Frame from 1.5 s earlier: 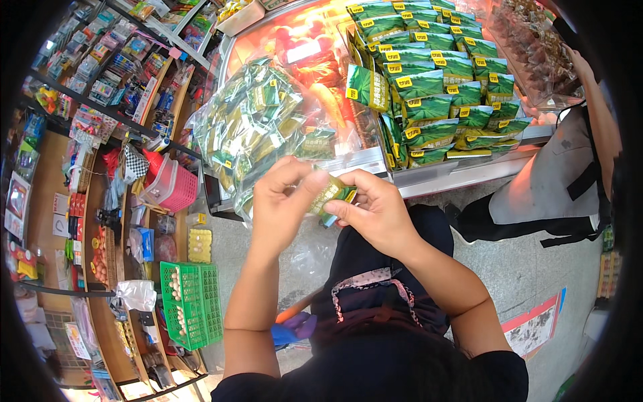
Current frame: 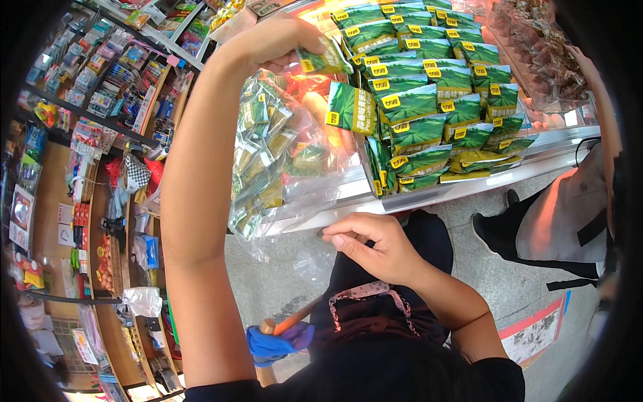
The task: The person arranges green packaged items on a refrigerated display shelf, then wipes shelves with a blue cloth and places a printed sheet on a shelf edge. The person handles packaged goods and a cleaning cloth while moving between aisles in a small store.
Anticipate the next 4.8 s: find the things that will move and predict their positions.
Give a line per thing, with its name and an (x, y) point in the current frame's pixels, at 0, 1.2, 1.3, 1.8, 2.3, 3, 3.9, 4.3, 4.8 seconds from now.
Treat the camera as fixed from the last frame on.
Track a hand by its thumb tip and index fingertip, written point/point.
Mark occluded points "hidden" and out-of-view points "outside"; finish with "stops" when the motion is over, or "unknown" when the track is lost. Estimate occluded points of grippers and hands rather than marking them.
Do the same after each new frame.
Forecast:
green snack packet: (323, 58) (343, 62) stops
green snack packet: hidden hidden hidden hidden hidden hidden (314, 172) (331, 186) (335, 196)
left hand: (319, 47)/(324, 42) (351, 99)/(337, 121) (352, 99)/(338, 122) (339, 90)/(335, 113) (347, 87)/(335, 127) (311, 169)/(313, 180) (322, 184)/(313, 151) (305, 190)/(291, 151) (303, 168)/(307, 163)
right hand: (336, 242)/(328, 234) (336, 241)/(330, 235) (334, 242)/(327, 236) (336, 244)/(329, 237) (337, 244)/(330, 237) (343, 232)/(338, 225) (325, 190)/(330, 168) (327, 185)/(319, 166) (329, 193)/(318, 175)

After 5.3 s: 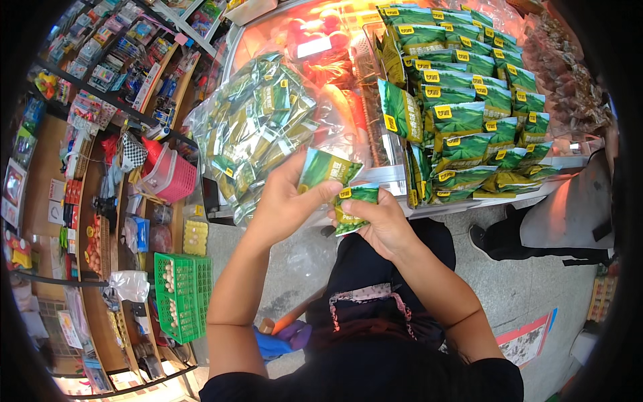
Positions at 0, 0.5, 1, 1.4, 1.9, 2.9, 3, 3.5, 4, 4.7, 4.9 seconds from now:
green snack packet: (328, 171) (360, 19) (374, 35) (373, 31) (380, 34) stops
green snack packet: (355, 208) (359, 219) (359, 221) (360, 221) (356, 227) (425, 172) stops
left hand: (340, 184)/(332, 166) (359, 12)/(345, 14) (378, 23)/(366, 28) (375, 23)/(363, 26) (350, 8)/(344, 29) (398, 138)/(407, 129) (397, 140)/(405, 131) (404, 140)/(405, 129) (382, 96)/(371, 79) (399, 108)/(396, 90) (409, 105)/(405, 95)
right hand: (346, 204)/(338, 191) (351, 214)/(343, 202) (350, 217)/(345, 204) (353, 216)/(347, 205) (349, 222)/(340, 211) (415, 228)/(392, 229) (416, 229)/(400, 218) (406, 222)/(416, 179) (408, 219)/(418, 183) (405, 219)/(420, 176) (406, 217)/(421, 176)

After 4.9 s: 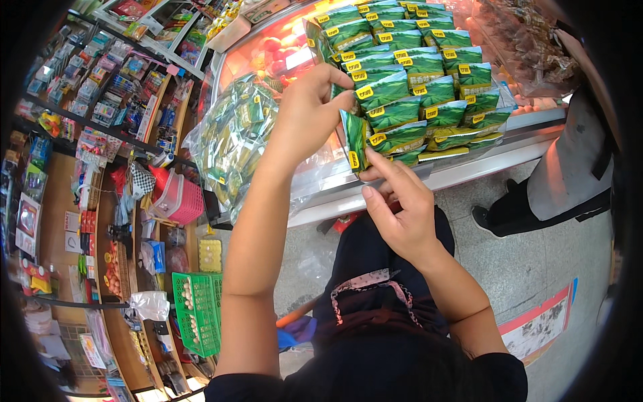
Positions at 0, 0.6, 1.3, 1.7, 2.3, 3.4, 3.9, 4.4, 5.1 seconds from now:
clear bag of green snack packets: (236, 139) (236, 139) (236, 139) (233, 144) (209, 126) (299, 129) (277, 107) stops
empty clear plastic bag: (312, 266) (312, 266) (312, 266) (312, 266) (312, 266) (312, 266) (312, 266) (331, 269) (344, 271)
left hand: (352, 95)/(348, 88) (379, 133)/(360, 76) (286, 204)/(253, 173) (247, 203)/(246, 194) (134, 63)/(137, 65) (304, 73)/(289, 53) (292, 238)/(292, 231) (316, 250)/(315, 253) (339, 270)/(336, 271)
right hand: (368, 193)/(370, 153) (378, 194)/(375, 181) (366, 224)/(360, 215) (349, 224)/(343, 218) (380, 237)/(396, 238) (445, 160)/(451, 166) (456, 169)/(449, 170) (426, 215)/(429, 212) (422, 230)/(424, 224)

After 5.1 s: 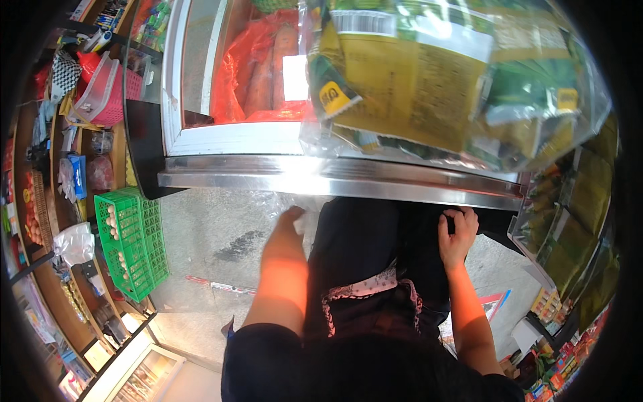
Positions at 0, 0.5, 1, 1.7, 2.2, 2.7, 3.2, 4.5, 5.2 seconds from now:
empty clear plastic bag: (301, 204) (71, 159) hidden hidden hidden hidden outside outside hidden
blue and gray cloth: (227, 332) (227, 332) (227, 332) (227, 332) (227, 332) (227, 332) (227, 332) (303, 325) (250, 330)
left hand: (298, 205)/(292, 203) (44, 159)/(37, 146) unknown
right hand: (444, 218)/(449, 214) (444, 220)/(446, 215) (406, 371)/(367, 299) unknown

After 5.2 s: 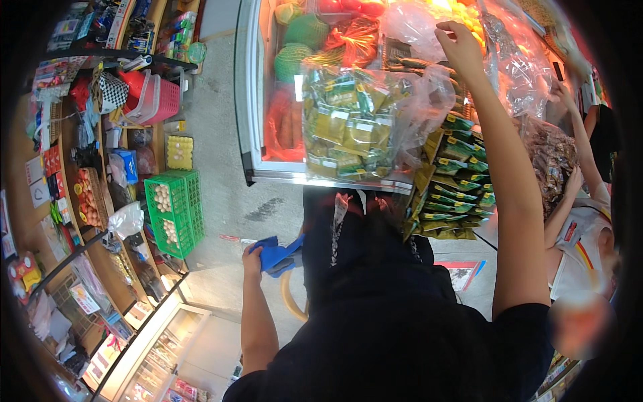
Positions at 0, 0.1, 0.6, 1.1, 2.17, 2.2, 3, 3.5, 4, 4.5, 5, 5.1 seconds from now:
blue and gray cloth: (276, 255) (270, 240) (281, 158) (285, 189) (216, 193) (215, 190) (271, 85) (264, 4) (287, 16) outside outside outside
left hand: (260, 247)/(258, 243) (260, 228)/(258, 222) (296, 172)/(295, 155) (277, 179)/(281, 172) (214, 190)/(224, 183) (209, 184)/(221, 180) (177, 199)/(182, 204) (172, 163)/(175, 167) (166, 120)/(169, 123) (175, 9)/(180, 8) outside outside
right hand: (435, 31)/(438, 26) (427, 33)/(428, 25) (347, 165)/(349, 160) (335, 204)/(336, 201) (245, 196)/(251, 171) (230, 198)/(237, 165) (283, 100)/(286, 80) (282, 20)/(281, 6) (282, 36)/(287, 38) outside outside outside

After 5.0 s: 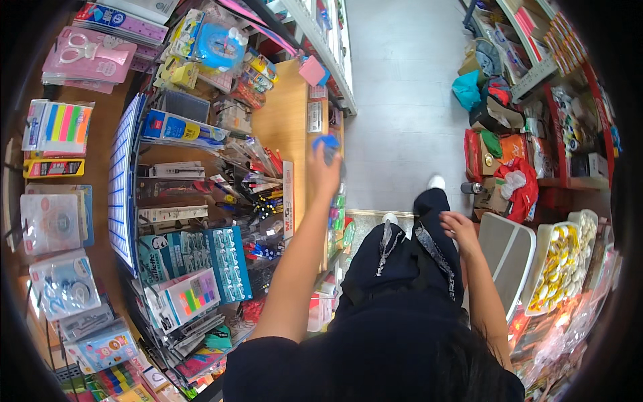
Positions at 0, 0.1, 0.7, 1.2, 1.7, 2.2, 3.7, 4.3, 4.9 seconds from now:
blue and gray cloth: (325, 147) (300, 132) (268, 157) (286, 138) (296, 100) (280, 141) (285, 139) (375, 197) (349, 249)
left hand: (338, 155)/(321, 143) (316, 140)/(295, 129) (271, 144)/(260, 148) (289, 140)/(277, 139) (303, 100)/(296, 93) (292, 140)/(274, 140) (304, 138)/(279, 141) (374, 206)/(366, 210) (347, 262)/(348, 255)
right hand: (446, 217)/(442, 214) (461, 215)/(457, 216) (509, 178)/(507, 180) (509, 161)/(508, 164) (503, 160)/(502, 163) (494, 159)/(495, 161) (483, 146)/(483, 147) (456, 97)/(450, 95) (445, 95)/(440, 94)

